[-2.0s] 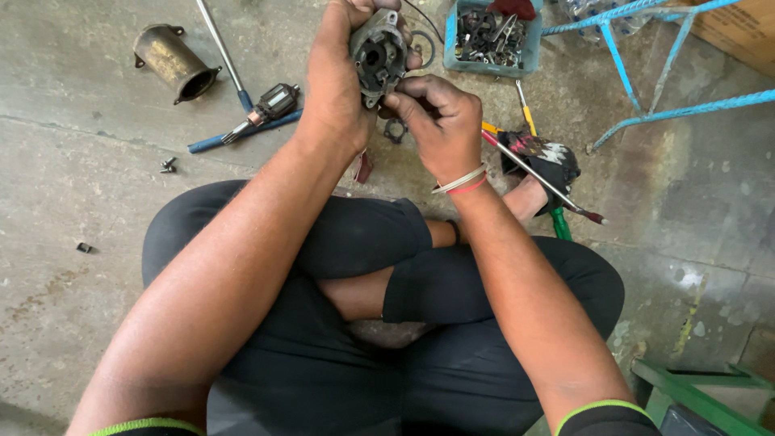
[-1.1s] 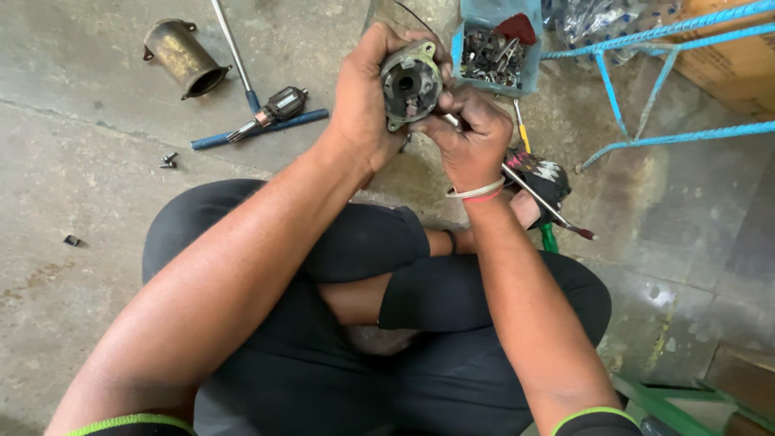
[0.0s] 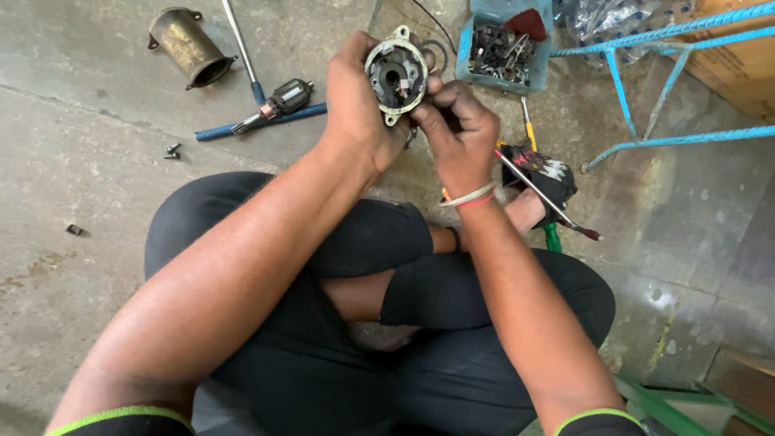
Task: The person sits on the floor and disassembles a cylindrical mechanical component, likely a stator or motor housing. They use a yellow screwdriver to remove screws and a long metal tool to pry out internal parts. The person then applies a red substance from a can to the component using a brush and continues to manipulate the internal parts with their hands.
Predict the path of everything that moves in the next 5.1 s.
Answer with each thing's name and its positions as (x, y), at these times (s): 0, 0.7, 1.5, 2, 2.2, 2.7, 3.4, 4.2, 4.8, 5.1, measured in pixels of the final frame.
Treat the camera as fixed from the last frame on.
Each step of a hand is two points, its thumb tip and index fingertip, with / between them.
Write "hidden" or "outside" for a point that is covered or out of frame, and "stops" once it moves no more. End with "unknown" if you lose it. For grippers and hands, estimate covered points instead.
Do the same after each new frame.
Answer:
round metal motor end cap: (396, 75) (406, 84) (414, 105) (409, 97) (404, 101) (404, 109) (407, 109) (390, 80) (392, 69) (388, 67)
left hand: (375, 37)/(413, 42) (380, 18)/(409, 45) (407, 62)/(426, 87) (397, 27)/(417, 63) (392, 18)/(402, 48) (408, 35)/(413, 65) (403, 75)/(413, 96) (380, 30)/(411, 61) (365, 18)/(395, 42) (352, 15)/(381, 29)
right hand: (414, 105)/(425, 110) (412, 105)/(427, 83) (424, 99)/(442, 92) (420, 108)/(423, 95) (414, 123)/(412, 111) (408, 139)/(408, 121) (405, 144)/(411, 126) (394, 128)/(420, 77) (405, 104)/(417, 100) (405, 105)/(419, 104)

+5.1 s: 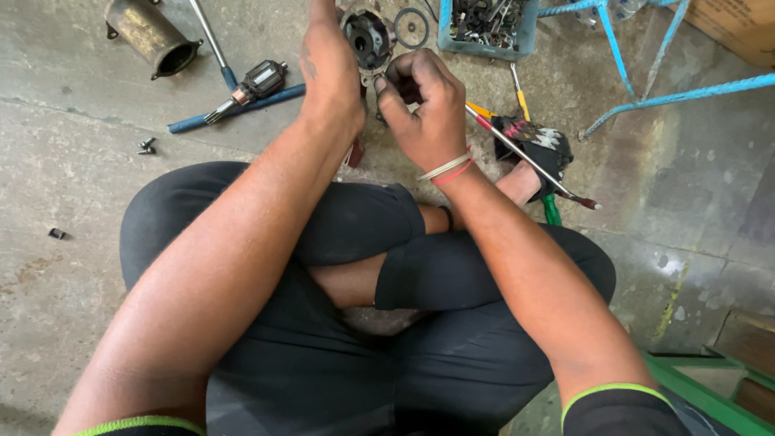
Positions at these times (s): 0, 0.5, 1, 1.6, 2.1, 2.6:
round metal motor end cap: (366, 41) (338, 18) (379, 27) (392, 44) (407, 69) (393, 64)
left hand: outside/(355, 1) outside outside/(360, 6) outside/(379, 11) (390, 17)/(401, 45) (378, 2)/(398, 52)
right hand: (383, 79)/(397, 77) (409, 123)/(427, 119) (404, 57)/(396, 58) (410, 48)/(427, 19) (416, 44)/(425, 34) (469, 31)/(470, 27)

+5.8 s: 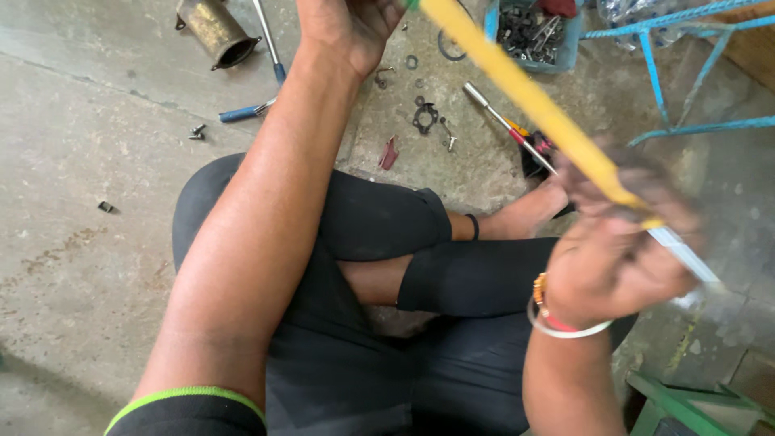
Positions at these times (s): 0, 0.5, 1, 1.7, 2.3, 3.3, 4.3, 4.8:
long yellow screwdriver with green handle: (533, 103) (546, 134) (392, 341) (407, 200) (396, 181) (391, 182) (384, 168) (396, 176)
right hand: (629, 211)/(637, 170) (697, 226)/(669, 190) (399, 227)/(369, 243) (418, 303)/(427, 245) (402, 275)/(407, 224) (397, 266)/(399, 219) (393, 250)/(396, 206) (422, 257)/(410, 212)

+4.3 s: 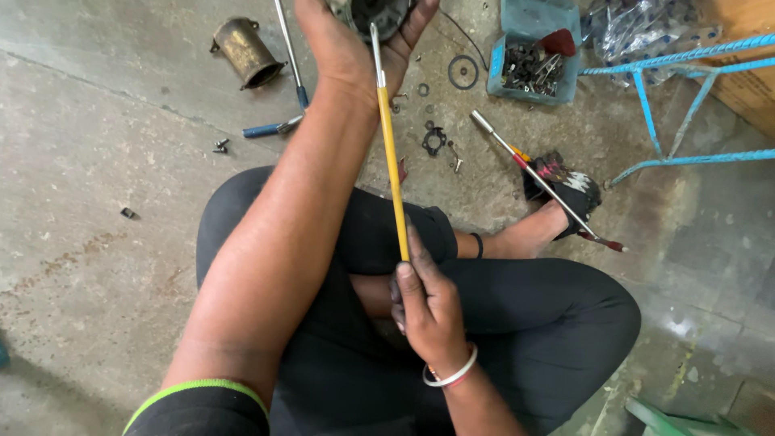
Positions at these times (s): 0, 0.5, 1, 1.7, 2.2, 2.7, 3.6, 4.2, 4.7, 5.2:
round metal motor end cap: (373, 15) (384, 20) (388, 21) (377, 28) (374, 26) (386, 23) (390, 17) (392, 13) (389, 18) (375, 13)
long yellow screwdriver with green handle: (395, 188) (408, 195) (417, 203) (416, 207) (405, 209) (417, 210) (407, 211) (405, 217) (421, 197) (539, 172)
right hand: (401, 266)/(405, 224) (430, 273)/(418, 230) (454, 273)/(440, 299) (463, 282)/(458, 312) (448, 285)/(440, 315) (461, 286)/(461, 321) (449, 290)/(442, 324) (448, 296)/(439, 331) (446, 277)/(427, 304) (503, 287)/(479, 292)

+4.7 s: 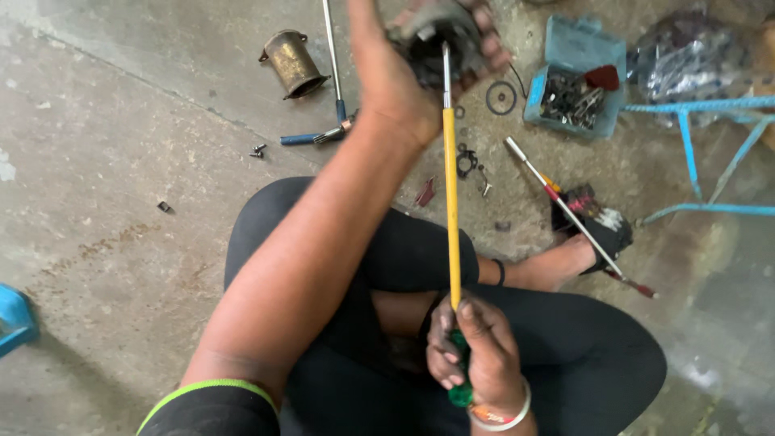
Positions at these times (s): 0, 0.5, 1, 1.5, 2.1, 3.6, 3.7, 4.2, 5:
round metal motor end cap: (438, 44) (426, 38) (423, 40) (434, 54) (446, 62) (440, 54) (440, 55) (448, 59) (452, 63)
long yellow screwdriver with green handle: (453, 220) (578, 209) (659, 187) (577, 177) (578, 168) stops
small black insulator piece: (503, 226) hidden hidden hidden (524, 254) (532, 184) (522, 188) (516, 200) hidden
left hand: outside/(469, 6) outside outside outside outside/(472, 15) outside/(473, 12) outside/(474, 11) outside/(486, 11) outside/(509, 10)
right hand: (468, 301)/(445, 325) (526, 318)/(500, 320) (604, 286)/(595, 285) (606, 215)/(613, 203) (523, 249)/(539, 236) (539, 189)/(524, 177) (530, 193)/(518, 182) (518, 203)/(509, 197) (508, 222)/(508, 209)

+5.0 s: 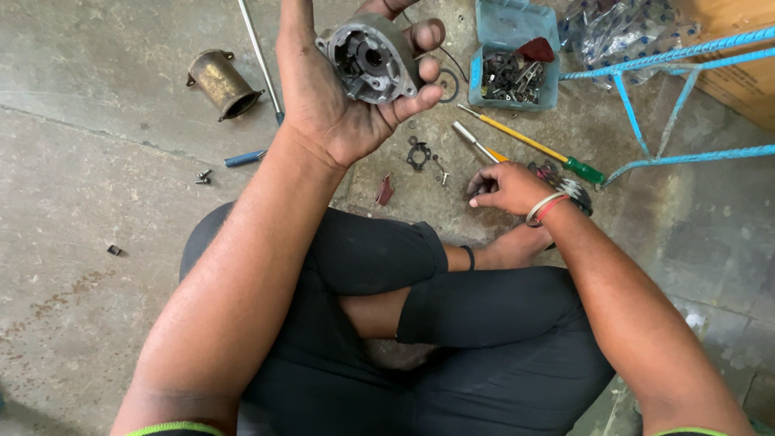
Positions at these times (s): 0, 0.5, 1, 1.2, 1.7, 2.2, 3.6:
round metal motor end cap: (371, 61) (381, 58) (372, 37) (366, 43) (362, 42) (390, 26) (460, 91)
dark patterned rag: (569, 191) (569, 191) (569, 191) (569, 191) (543, 197) (651, 159) (501, 121)
left hand: outside/(415, 1) outside/(402, 10) (382, 22)/(373, 17) (391, 47)/(358, 7) (357, 10)/(361, 20) outside (441, 96)/(440, 76)
right hand: (474, 206)/(473, 192) (472, 205)/(471, 194) (465, 197)/(464, 184) (480, 166)/(478, 157) (538, 183)/(549, 177) (735, 124)/(729, 128) (451, 151)/(456, 138)

